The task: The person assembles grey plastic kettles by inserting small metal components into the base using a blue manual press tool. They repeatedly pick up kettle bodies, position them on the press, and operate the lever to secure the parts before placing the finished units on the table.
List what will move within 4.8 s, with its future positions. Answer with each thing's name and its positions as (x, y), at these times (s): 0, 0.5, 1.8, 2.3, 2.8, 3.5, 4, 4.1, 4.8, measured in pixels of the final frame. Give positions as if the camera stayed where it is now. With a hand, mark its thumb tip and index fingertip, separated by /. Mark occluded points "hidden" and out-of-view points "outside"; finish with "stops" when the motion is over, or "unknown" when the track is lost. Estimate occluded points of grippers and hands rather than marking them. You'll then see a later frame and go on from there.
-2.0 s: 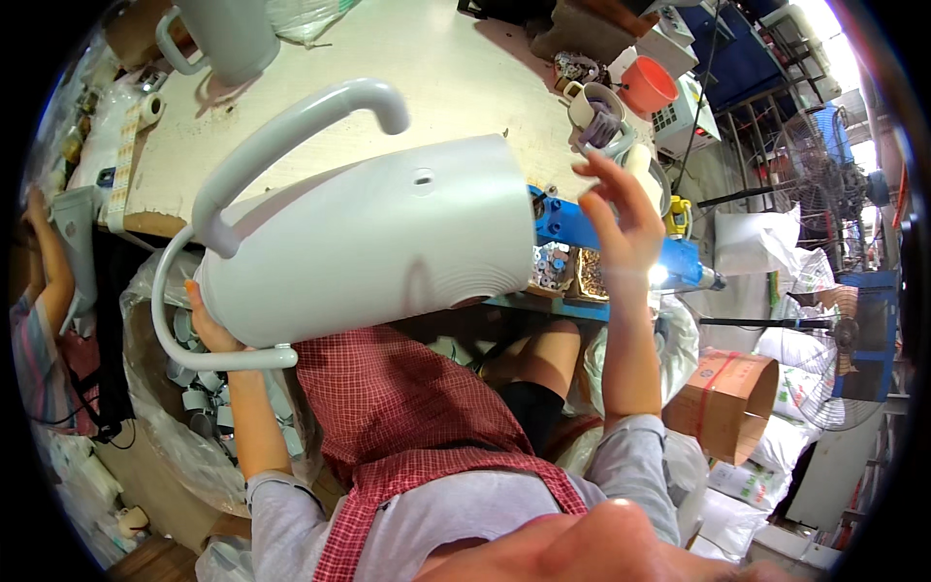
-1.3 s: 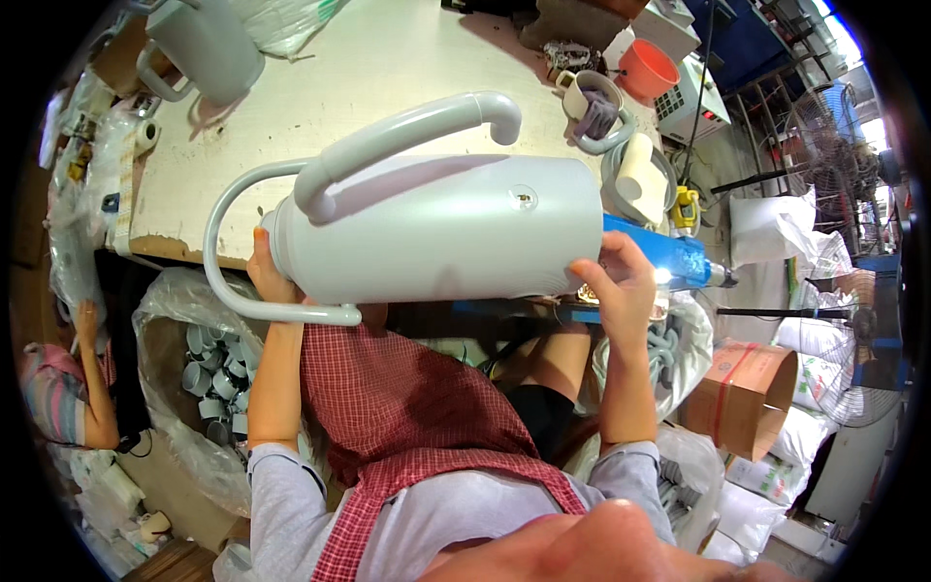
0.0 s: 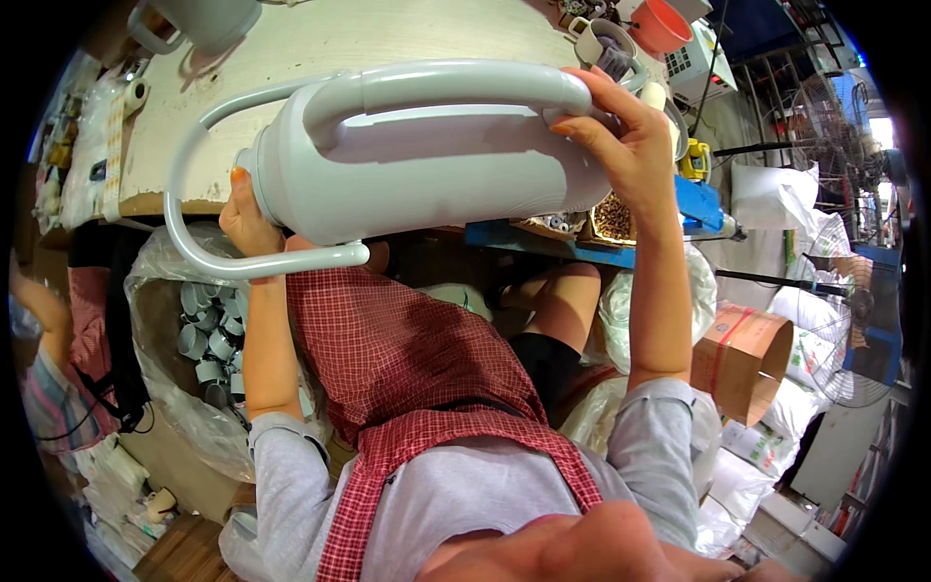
grey plastic kettle body: (429, 163) (359, 163) (453, 274) (405, 299) (328, 326) (265, 261) (254, 231) (248, 224) (119, 147)
round grey base cap: hidden hidden (653, 351) (622, 342) (484, 284) (419, 233) (386, 161) (367, 139) hidden
left hand: (235, 175)/(270, 173) (300, 156)/(319, 152) (312, 270)/(343, 256) (200, 332)/(235, 309) (161, 400)/(182, 385) (133, 349)/(147, 322) (130, 332)/(141, 308) (133, 332)/(143, 309) unknown
right hand: (562, 122)/(559, 83) (498, 117)/(501, 76) (625, 398)/(673, 360) (567, 419)/(607, 342) (482, 247)/(449, 256) (436, 280)/(424, 165) (509, 221)/(418, 69) (443, 295)/(378, 147) outside

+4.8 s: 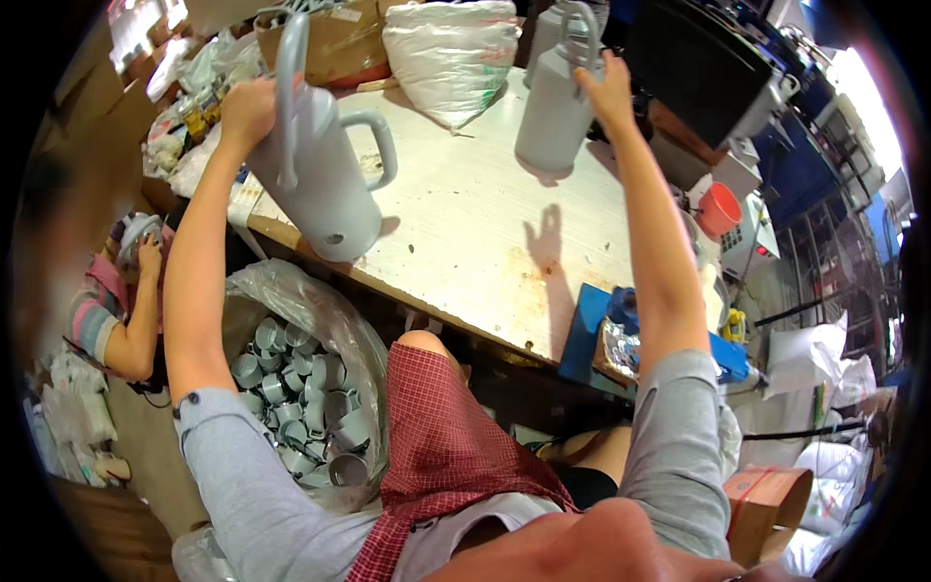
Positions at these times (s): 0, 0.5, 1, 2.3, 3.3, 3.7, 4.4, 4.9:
grey plastic kettle body: (313, 172) (337, 171) stops
grey plastic kettle body: (557, 111) (545, 206) (500, 421) (466, 395) (452, 324) (468, 328) (638, 325) (642, 328)
left hand: (298, 80)/(281, 93) (299, 115)/(302, 105) (513, 309)/(536, 335) (380, 333)/(389, 313) (317, 329)/(331, 313) (327, 321)/(341, 306) (566, 291)/(565, 266) (570, 288)/(569, 267)
right hand: (575, 73)/(606, 53) (627, 62)/(606, 66) (589, 350)/(596, 315) (639, 290)/(642, 289) (656, 313)/(659, 304) (658, 312)/(671, 295) (707, 389)/(713, 379) (710, 391)/(716, 382)

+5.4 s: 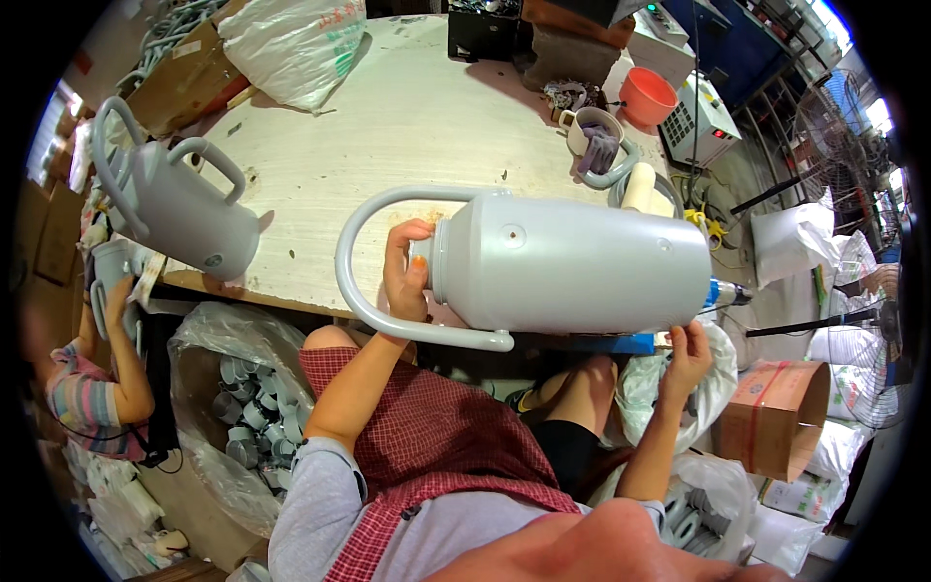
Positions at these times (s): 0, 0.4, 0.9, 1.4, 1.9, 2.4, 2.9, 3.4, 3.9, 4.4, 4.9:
grey plastic kettle body: (570, 266) (553, 251) (518, 236) (562, 253) (545, 257) (544, 256) (538, 257) (535, 255) (533, 258) (391, 301) (312, 263)
grey plastic side handle: hidden hidden (674, 371) (747, 340) (545, 220) (551, 219) (552, 219) (548, 218) (562, 169) (322, 205) (150, 226)
left hand: (422, 262)/(424, 231) (398, 266)/(398, 226) (360, 243)/(378, 230) (427, 273)/(428, 253) (487, 293)/(468, 249) (491, 289)/(462, 257) (490, 293)/(457, 266) (472, 277)/(466, 263) (374, 252)/(401, 244) (223, 349)/(248, 321) (215, 368)/(220, 340)
right hand: (676, 329)/(680, 319) (657, 359)/(674, 343) (660, 370)/(677, 377) (744, 359)/(756, 341) (549, 239)/(542, 196) (552, 236)/(545, 198) (552, 236)/(543, 199) (539, 237)/(541, 201) (604, 307)/(615, 287) (596, 295)/(596, 286) (620, 299)/(620, 289)

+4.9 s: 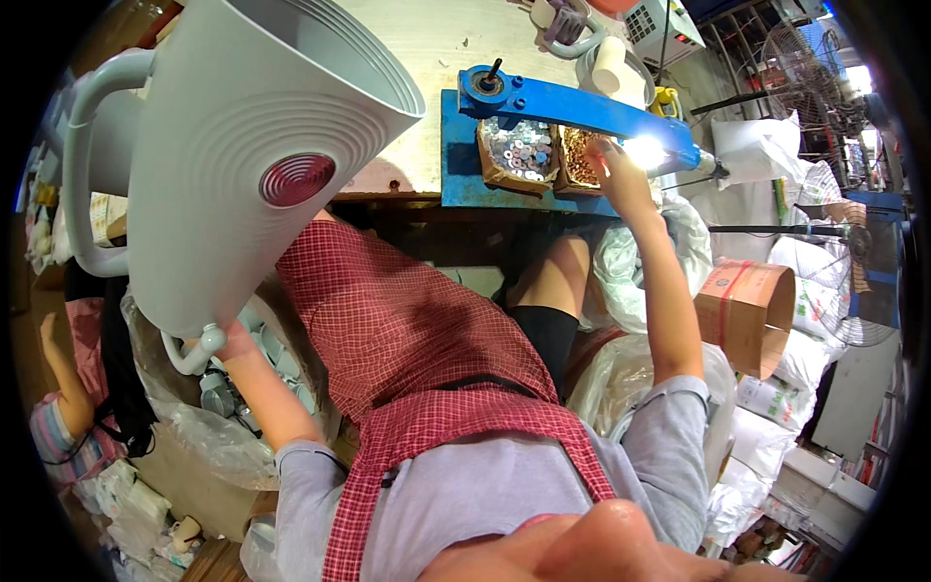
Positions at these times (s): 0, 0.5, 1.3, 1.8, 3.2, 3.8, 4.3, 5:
grey plastic kettle body: (255, 153) (315, 150) (307, 189) (329, 196) (413, 137) (403, 137) (404, 138) (384, 148)
grey plastic side handle: (79, 160) (173, 106) (179, 130) (223, 123) (379, 56) (399, 55) stops
small brass rivet: hidden (534, 77) (501, 72) (501, 72) hidden hidden hidden hidden
left hand: (161, 301)/(163, 267) (171, 293)/(182, 252) (170, 309)/(186, 270) (176, 307)/(196, 265) (225, 189)/(262, 175) (225, 188)/(264, 191) (229, 187)/(269, 193) (227, 205)/(251, 200)
right hand: (594, 161)/(594, 151) (544, 80)/(540, 74) (535, 165)/(533, 153) (543, 148)/(542, 138) (564, 134)/(579, 101) (505, 49)/(492, 14) (506, 60)/(499, 26) (495, 70)/(492, 42)

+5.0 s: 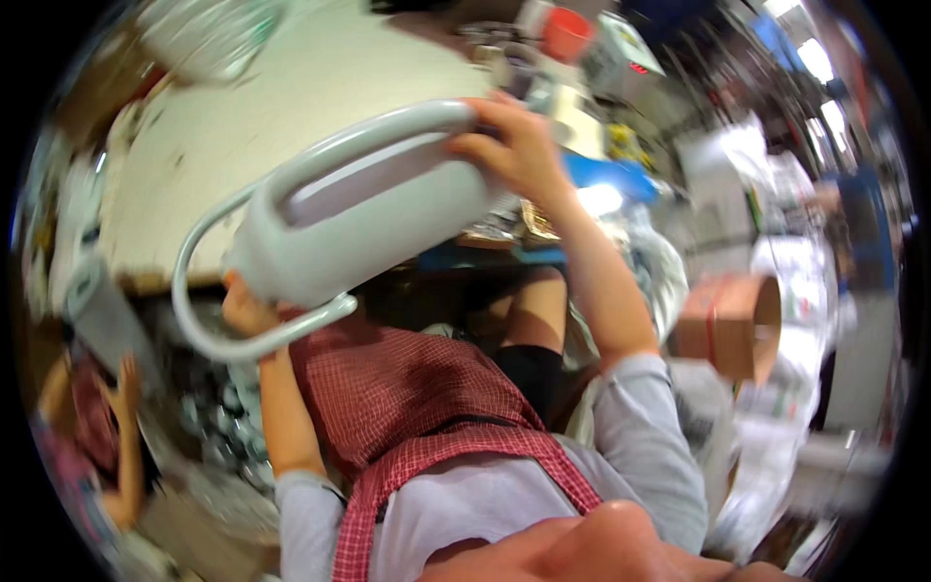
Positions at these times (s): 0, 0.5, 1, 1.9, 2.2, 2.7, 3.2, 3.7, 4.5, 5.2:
grey plastic kettle body: (364, 218) (326, 172) (286, 199) (390, 327) (397, 335) (341, 351) (130, 231) (108, 200) stops
grey plastic kettle body: hidden hidden hidden hidden hidden hidden hidden hidden (295, 16) (411, 381)
round grey base cap: hidden (719, 507) (685, 496) (663, 477) (607, 525) (557, 452) hidden hidden hidden hidden
grey plastic side handle: (371, 135) (295, 89) (243, 96) (331, 242) (307, 238) (298, 292) (149, 134) (133, 130) stops
left hand: (226, 276)/(247, 271) (234, 244)/(235, 226) (309, 266)/(316, 241) (255, 373)/(273, 350) (239, 376)/(260, 356) (191, 478)/(217, 456) unknown
right hand: (452, 145)/(448, 117) (633, 288)/(653, 270) (681, 499)/(693, 505) (569, 409)/(595, 343) (560, 431)/(570, 367) (499, 312)/(474, 298) (453, 303)/(440, 289) (481, 327)/(475, 317) outside (301, 191)/(298, 180)

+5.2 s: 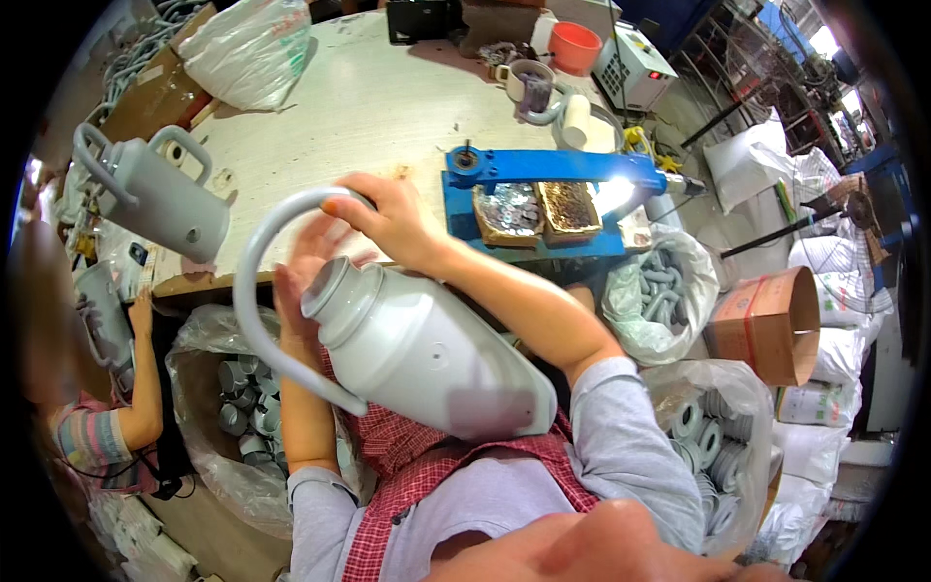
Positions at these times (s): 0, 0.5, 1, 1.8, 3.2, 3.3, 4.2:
grey plastic kettle body: (433, 356) (457, 342) (436, 343) (414, 330) (379, 336) (379, 335) (521, 167)
left hand: (274, 265)/(323, 222) (338, 263)/(382, 240) (344, 287)/(356, 257) (330, 287)/(341, 258) (251, 351)/(255, 321) (247, 352)/(253, 323) (395, 185)/(381, 155)
right hand: (340, 188)/(338, 181) (552, 205)/(551, 201) (563, 214)/(565, 206) (470, 149)/(471, 147) (485, 144)/(476, 135) (485, 144)/(476, 135) (638, 204)/(632, 194)

